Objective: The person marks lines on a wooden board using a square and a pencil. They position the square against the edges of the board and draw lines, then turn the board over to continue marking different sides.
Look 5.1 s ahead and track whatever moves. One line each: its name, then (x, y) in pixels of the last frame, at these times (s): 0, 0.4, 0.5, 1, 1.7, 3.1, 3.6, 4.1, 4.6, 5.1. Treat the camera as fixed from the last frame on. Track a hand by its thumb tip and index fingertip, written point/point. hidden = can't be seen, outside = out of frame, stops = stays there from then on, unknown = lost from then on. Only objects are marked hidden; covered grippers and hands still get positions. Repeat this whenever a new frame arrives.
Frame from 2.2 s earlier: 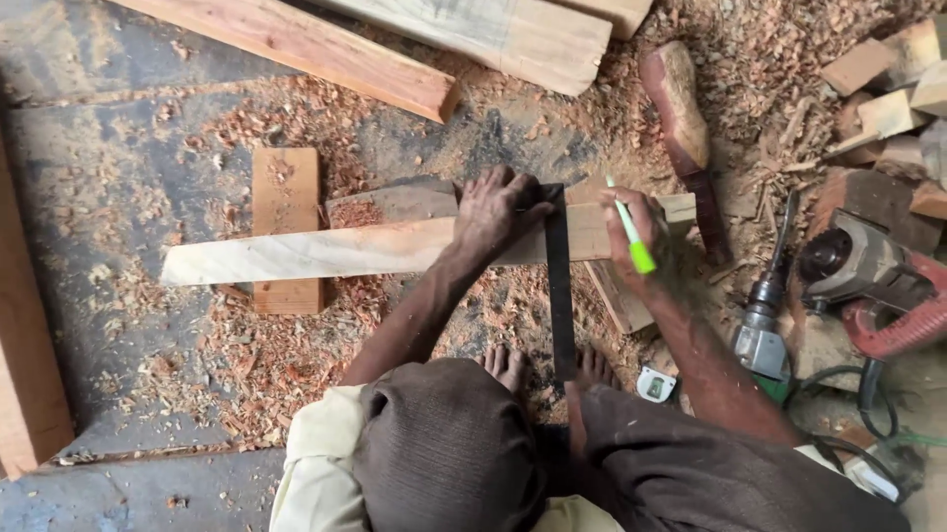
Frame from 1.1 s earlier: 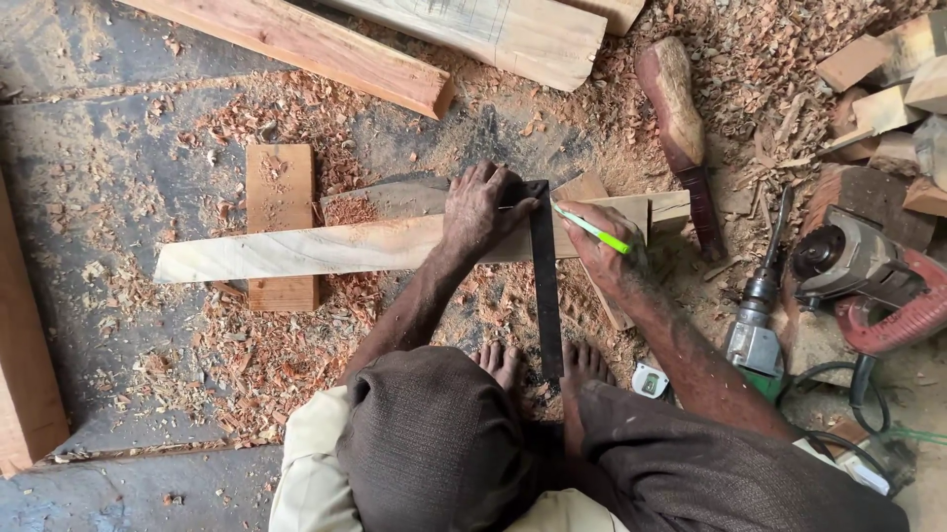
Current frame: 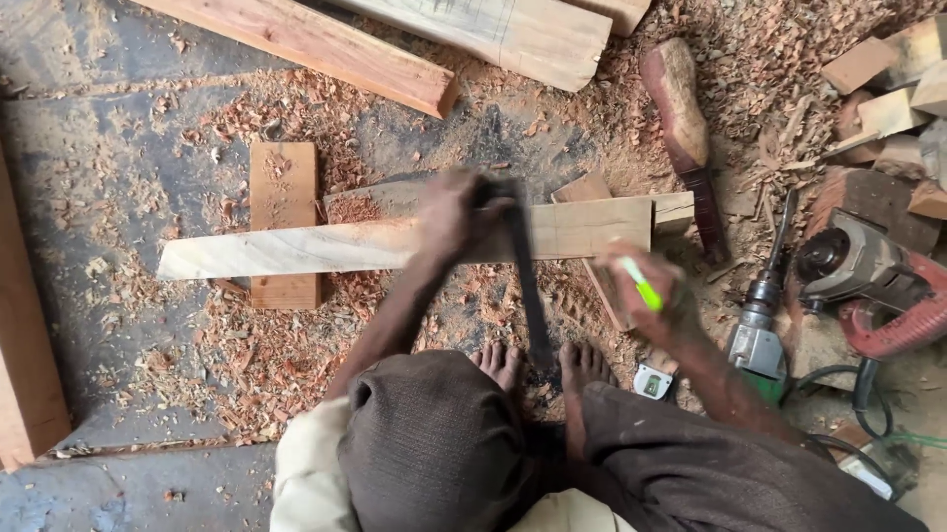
pale tapered wooden board: (422, 242) (439, 240) (434, 239) (448, 179) hidden outside outside hidden hidden hidden
reddish tapered wooden board: (281, 30) (281, 30) (281, 30) (281, 30) outside outside (339, 221) (397, 249) (397, 225) (401, 231)
black metal try square: (525, 259) (336, 337) (354, 345) (354, 345) (354, 345) (354, 345) (354, 345) (354, 345) (338, 350) (342, 319)
green pencil: (638, 279) (603, 218) (599, 217) (629, 193) (716, 117) hidden (710, 218) (637, 180) (636, 145) (610, 199)
left hand: (496, 207)/(486, 188) (309, 324)/(271, 321) (348, 317)/(297, 295) (375, 195)/(375, 130) (429, 110)/(434, 39) (476, 107)/(429, 9) (198, 248)/(233, 181) (327, 307)/(328, 296) (297, 379)/(270, 364) (289, 332)/(263, 313)
right hand: (616, 268)/(608, 254) (589, 265)/(592, 187) (582, 267)/(588, 190) (596, 221)/(620, 153) (689, 123)/(711, 75) outside (621, 251)/(681, 185) (594, 219)/(621, 166) (590, 200)/(612, 135) (592, 237)/(600, 181)

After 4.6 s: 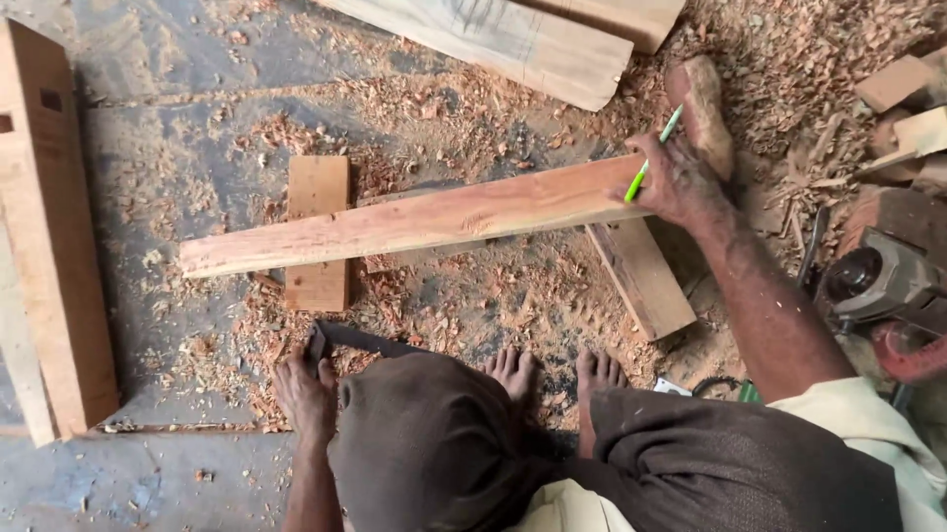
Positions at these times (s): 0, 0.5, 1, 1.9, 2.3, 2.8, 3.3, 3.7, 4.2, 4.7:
black metal try square: (363, 341) (367, 309) (506, 237) (535, 256) (536, 254) (536, 252) (540, 254) (556, 260) stops
green pencil: (654, 154) (627, 206) (628, 182) (616, 227) (585, 217) (592, 270) (594, 268) (637, 252) (617, 212) (597, 258)
left hand: (323, 366)/(299, 350) (319, 317)/(297, 298) (473, 185)/(471, 160) (521, 202)/(511, 173) (523, 201)/(510, 173) (522, 200)/(509, 171) (526, 201)/(512, 174) (547, 204)/(530, 177) stops
right hand: (607, 206)/(631, 144) (608, 242)/(617, 187) (607, 228)/(613, 160) (597, 219)/(581, 211) (563, 214)/(563, 199) (576, 271)/(565, 259) (574, 261)/(574, 250) (613, 251)/(605, 238) (596, 209)/(588, 196) (586, 261)/(580, 249)

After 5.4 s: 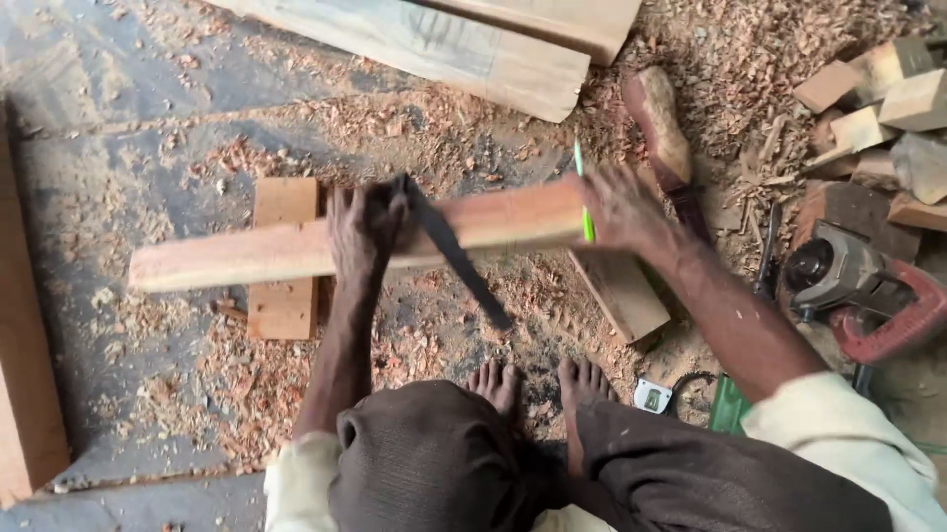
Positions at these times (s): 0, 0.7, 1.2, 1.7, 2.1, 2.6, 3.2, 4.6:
reddish tapered wooden board: (392, 239) (389, 240) (398, 265) (396, 260) (387, 265) (398, 278) (391, 282) (437, 254)
black metal try square: (447, 244) (448, 244) (456, 281) (418, 276) (316, 387) stops
green pencil: (583, 192) (592, 184) (599, 267) (607, 259) (607, 234) (615, 279) (631, 247) outside
left hand: (404, 201)/(380, 186) (405, 205)/(381, 194) (416, 241)/(391, 222) (373, 260)/(346, 246) (299, 365)/(265, 363) (353, 295)/(371, 294) (412, 308)/(373, 281) (489, 287)/(486, 209)
right hand: (567, 240)/(571, 164) (570, 237)/(580, 168) (588, 278)/(586, 238) (580, 293)/(597, 228) (584, 292)/(594, 208) (597, 297)/(605, 257) (601, 296)/(610, 230) outside

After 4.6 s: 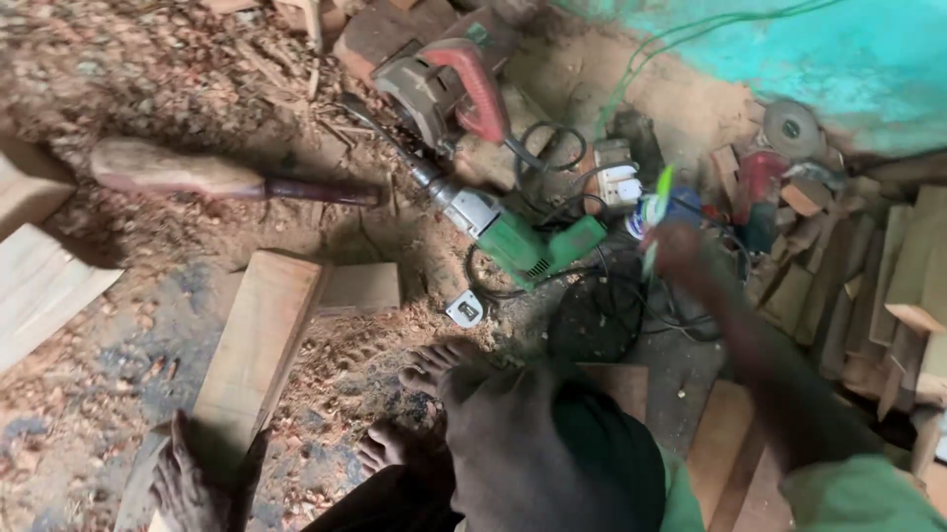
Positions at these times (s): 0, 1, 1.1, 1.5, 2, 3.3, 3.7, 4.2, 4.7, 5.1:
reddish tapered wooden board: (200, 480) outside outside outside outside outside outside outside outside outside
green pencil: (656, 219) hidden hidden hidden hidden hidden hidden (598, 208) stops
grey curved wooden block: (141, 480) (141, 480) (141, 480) (141, 480) (141, 480) (141, 480) (141, 480) (141, 480) (141, 480) (190, 521)
brown rectangular wooden block: (333, 288) (333, 288) (333, 288) (333, 288) (333, 288) (333, 288) (345, 315) (300, 314) (284, 322) (284, 322)
left hand: (265, 438)/(173, 413) outside outside outside (474, 531)/(375, 506) outside outside (298, 510)/(186, 512) (225, 489)/(210, 484) outside
right hand: (656, 251)/(648, 246) (445, 318)/(419, 304) (385, 374)/(337, 363) (319, 441)/(214, 455) (323, 425)/(216, 447) (313, 426)/(211, 450) (326, 415)/(241, 390) (375, 356)/(333, 347) (308, 394)/(209, 364) (301, 365)/(191, 363)

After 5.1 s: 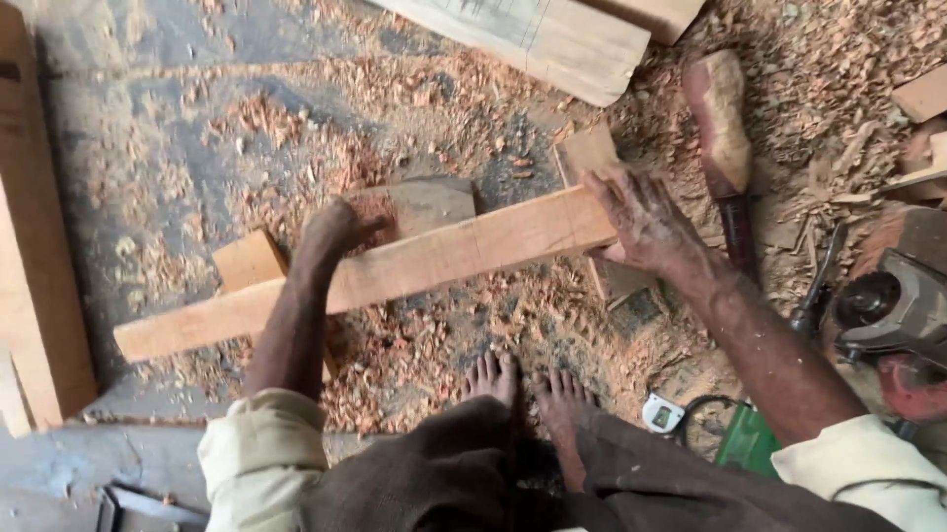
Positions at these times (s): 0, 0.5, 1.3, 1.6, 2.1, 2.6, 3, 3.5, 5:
reddish tapered wooden board: (377, 275) (373, 277) (373, 279) (373, 275) (382, 250) (383, 245) (376, 256) (379, 253) (396, 275)
grey curved wooden block: (414, 210) (485, 199) (488, 221) (487, 203) (487, 203) (490, 188) (542, 255) (520, 205) (520, 205)
left hand: (388, 221)/(363, 216) (448, 204)/(436, 199) (557, 298)/(573, 241) (458, 296)/(422, 222) (442, 251)/(402, 194) (457, 184)/(441, 192) (533, 167)/(534, 155) (498, 402)/(483, 353) (378, 329)/(300, 310)
right hand: (598, 257)/(592, 173) (585, 260)/(587, 175) (585, 255)/(583, 178) (594, 252)/(592, 177) (603, 209)/(623, 161) (594, 246)/(648, 171) (597, 258)/(651, 179) (487, 281)/(475, 206) (503, 279)/(500, 215)

